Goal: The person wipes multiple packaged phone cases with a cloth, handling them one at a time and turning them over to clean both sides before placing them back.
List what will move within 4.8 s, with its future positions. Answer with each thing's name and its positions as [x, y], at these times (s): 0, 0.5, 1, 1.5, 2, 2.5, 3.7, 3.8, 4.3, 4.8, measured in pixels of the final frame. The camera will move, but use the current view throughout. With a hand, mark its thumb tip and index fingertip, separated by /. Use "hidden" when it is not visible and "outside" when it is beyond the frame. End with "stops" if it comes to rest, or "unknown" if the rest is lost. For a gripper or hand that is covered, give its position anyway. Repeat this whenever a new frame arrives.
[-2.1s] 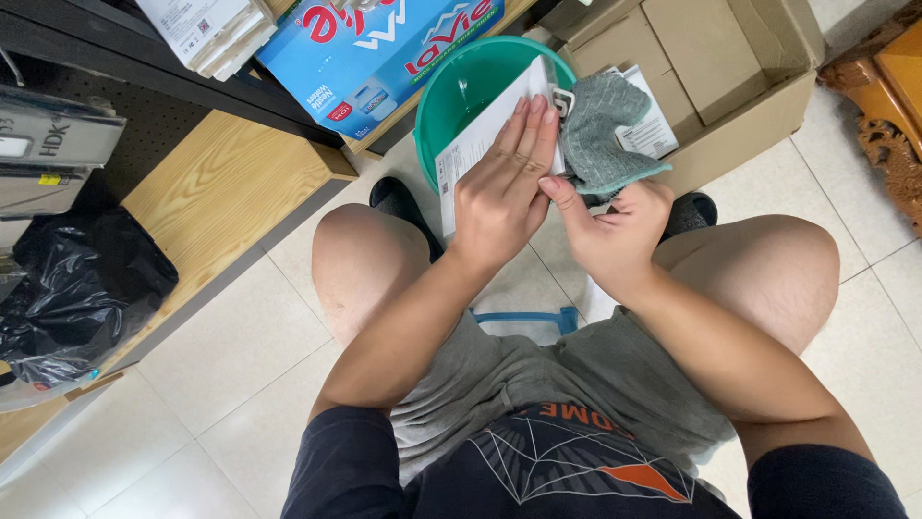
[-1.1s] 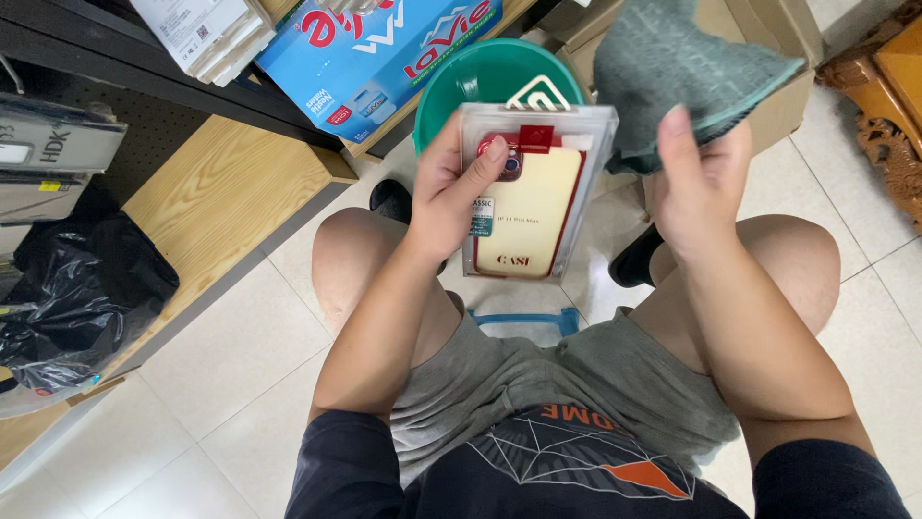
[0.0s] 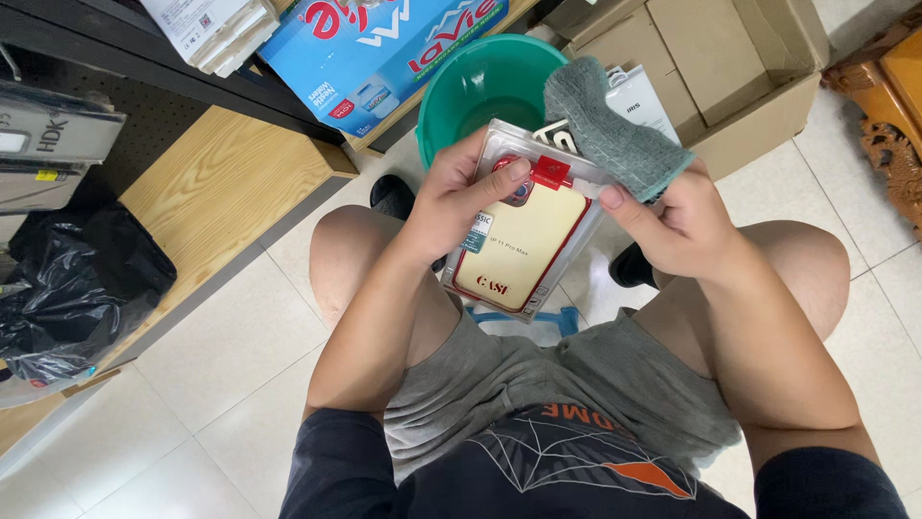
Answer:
gray-green cleaning cloth: [612, 130] [608, 148] [588, 167] [599, 163] [606, 128] [608, 130] [602, 113] [574, 133] [621, 130] [668, 96]
packaged cream phone case with red trim: [526, 223] [521, 243] [520, 259] [521, 255] [519, 230] [516, 229] [510, 175] [481, 154] [469, 108] [523, 87]
left hand: [527, 165]/[535, 157] [533, 194]/[529, 195] [551, 216]/[545, 225] [544, 211]/[544, 210] [522, 169]/[526, 172] [520, 170]/[531, 164] [474, 113]/[491, 100] [435, 98]/[452, 92] [365, 92]/[393, 62] [508, 129]/[507, 110]
right hand: [604, 176]/[614, 199] [609, 250]/[593, 177] [616, 307]/[578, 196] [614, 296]/[589, 183] [596, 229]/[595, 191] [594, 226]/[593, 213] [576, 209]/[546, 142] [557, 234]/[522, 181] [574, 184]/[577, 148] [641, 145]/[654, 91]

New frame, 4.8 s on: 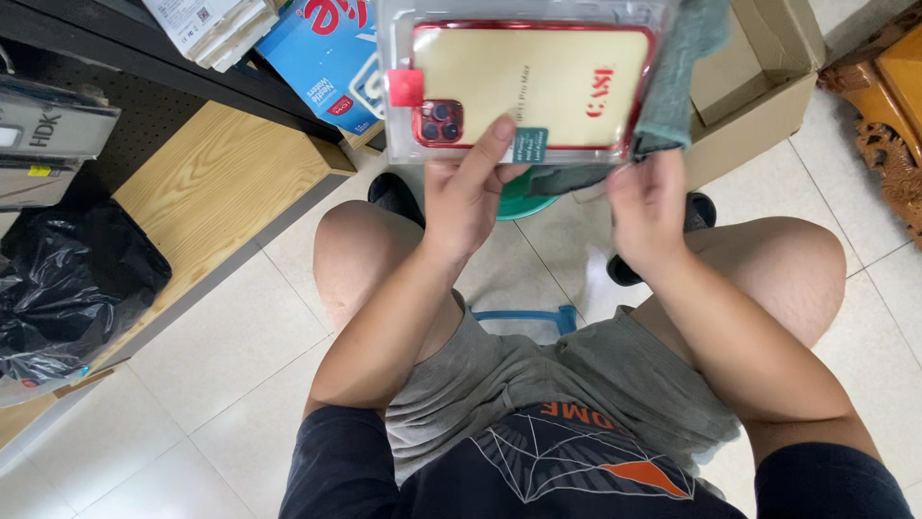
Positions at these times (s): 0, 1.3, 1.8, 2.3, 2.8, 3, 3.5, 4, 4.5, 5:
gray-green cleaning cloth: [670, 94] [685, 57] [577, 123] [612, 101] [615, 115] [610, 120] [626, 116] [639, 133] [626, 141] [613, 153]
packaged cream phone case with red trim: [526, 84] [578, 116] [452, 81] [466, 89] [468, 99] [463, 92] [476, 104] [450, 113] [462, 120] [451, 120]
left hand: [510, 126]/[509, 106] [574, 159]/[578, 153] [444, 97]/[451, 87] [449, 126]/[458, 106] [455, 140]/[453, 115] [452, 135]/[451, 110] [503, 137]/[493, 104] [523, 128]/[509, 103] [547, 149]/[533, 114] [545, 148]/[532, 119]
right hand: [643, 143]/[657, 89] [657, 116]/[625, 115] [593, 158]/[580, 188] [594, 171]/[561, 162] [589, 173]/[558, 175] [587, 177]/[560, 197] [598, 146]/[586, 179] [626, 122]/[627, 137] [591, 141]/[586, 170] [543, 173]/[575, 174]

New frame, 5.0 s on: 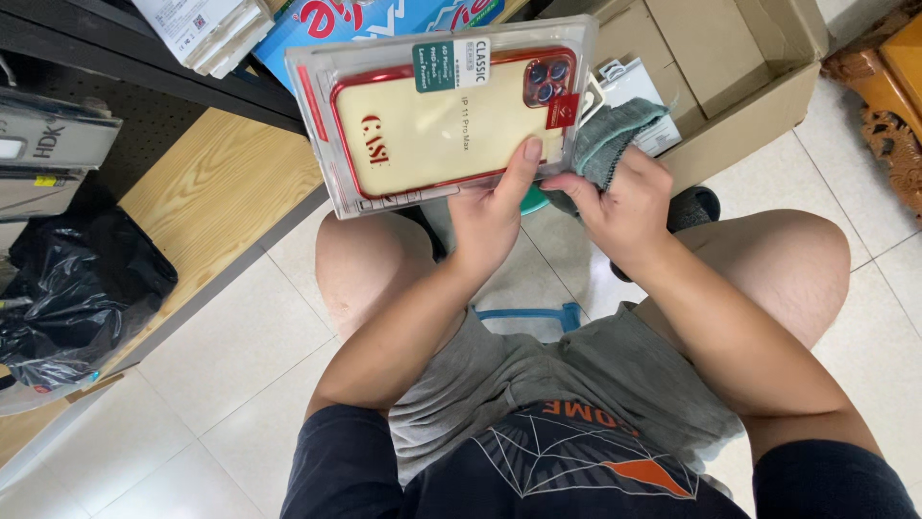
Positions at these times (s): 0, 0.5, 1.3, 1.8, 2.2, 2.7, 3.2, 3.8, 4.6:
gray-green cleaning cloth: [608, 147] [579, 147] [672, 74] [680, 75] [656, 58] [525, 156] [607, 127] [687, 66] [470, 229]
packaged cream phone case with red trim: [444, 118] [444, 123] [588, 169] [538, 133] [554, 149] [451, 82] [506, 130] [565, 220] [511, 129]
left hand: [539, 144]/[524, 115] [520, 145]/[513, 119] [561, 198]/[566, 160] [497, 105]/[514, 94] [565, 144]/[528, 110] [435, 86]/[381, 52] [473, 110]/[477, 55] [566, 179]/[589, 162] [484, 144]/[546, 136]
right hand: [538, 169]/[571, 170] [565, 143]/[557, 167] [642, 92]/[628, 83] [734, 56]/[729, 28] [642, 134]/[611, 107] [560, 224]/[581, 247] [642, 178]/[611, 141] [615, 159]/[620, 99] [483, 261]/[466, 239]

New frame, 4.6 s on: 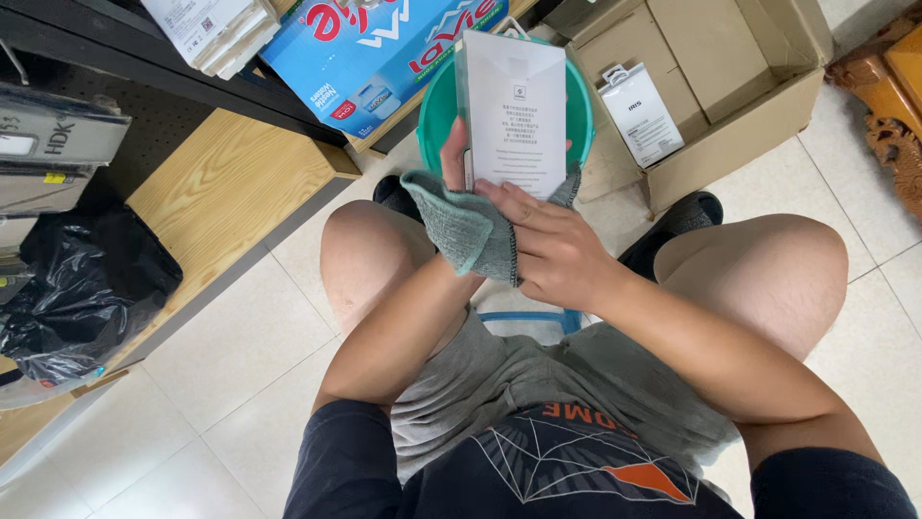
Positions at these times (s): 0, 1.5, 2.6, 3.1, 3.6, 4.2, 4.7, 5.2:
gray-green cleaning cloth: [473, 231] [653, 68] [637, 122] [627, 85] [538, 152] [485, 274] [729, 94] [676, 71]
packaged cream phone case with red trim: [514, 133] [562, 169] [527, 136] [566, 222] [567, 161] [503, 131] [528, 101] [576, 158]
left hand: [487, 147]/[549, 140] [572, 161]/[546, 129] [488, 121]/[559, 116] [559, 178]/[596, 199] [539, 159]/[576, 173] [441, 126]/[517, 90] [443, 102]/[481, 64] [570, 157]/[545, 117]
right hand: [485, 262]/[468, 240] [617, 148]/[620, 82] [651, 139]/[612, 107] [612, 162]/[637, 58] [538, 213]/[535, 135] [516, 271]/[489, 248] [738, 68]/[758, 36] [633, 131]/[621, 84]

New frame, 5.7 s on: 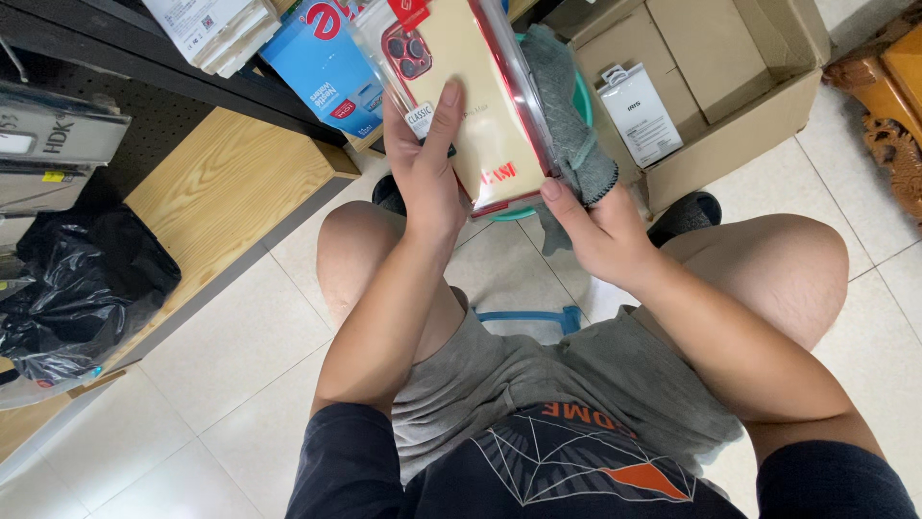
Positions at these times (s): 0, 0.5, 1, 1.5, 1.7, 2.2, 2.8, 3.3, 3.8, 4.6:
gray-green cleaning cloth: [569, 127] [535, 164] [669, 77] [488, 230] [485, 241] [692, 80] [559, 140] [561, 148] [632, 120] [702, 147]
packaged cream phone case with red trim: [458, 94] [481, 117] [582, 198] [527, 121] [475, 98] [545, 105] [458, 105] [433, 100] [483, 44] outside
left hand: [454, 90]/[428, 59] [481, 131]/[449, 56] [570, 185]/[593, 142] [476, 136]/[540, 122] [424, 113]/[524, 97] [455, 110]/[497, 117] [441, 104]/[428, 73] [411, 110]/[388, 80] [519, 153]/[451, 57] [204, 52]/[160, 30]
right hand: [548, 185]/[540, 132] [537, 228]/[551, 229] [647, 136]/[633, 100] [501, 268]/[489, 205] [514, 283]/[478, 237] [723, 85]/[702, 50] [530, 194]/[517, 175] [522, 156]/[540, 133] [602, 116]/[623, 95] [684, 138]/[726, 107]

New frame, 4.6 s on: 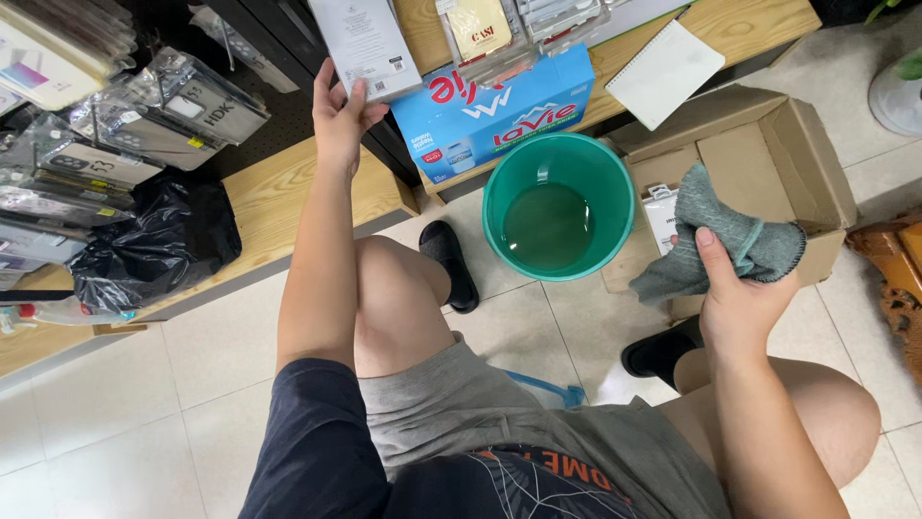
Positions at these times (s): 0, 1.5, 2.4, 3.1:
gray-green cleaning cloth: [720, 242] [660, 221] [662, 213] [695, 221]
packaged cream phone case with dark lettering: [477, 23] [477, 23] [465, 51] [616, 249]
left hand: [356, 83]/[329, 63] [456, 68]/[452, 95] [449, 98]/[445, 121] [576, 320]/[556, 284]
right hand: [706, 231]/[744, 217] [640, 219]/[640, 217] [692, 188]/[684, 183] [655, 230]/[661, 201]

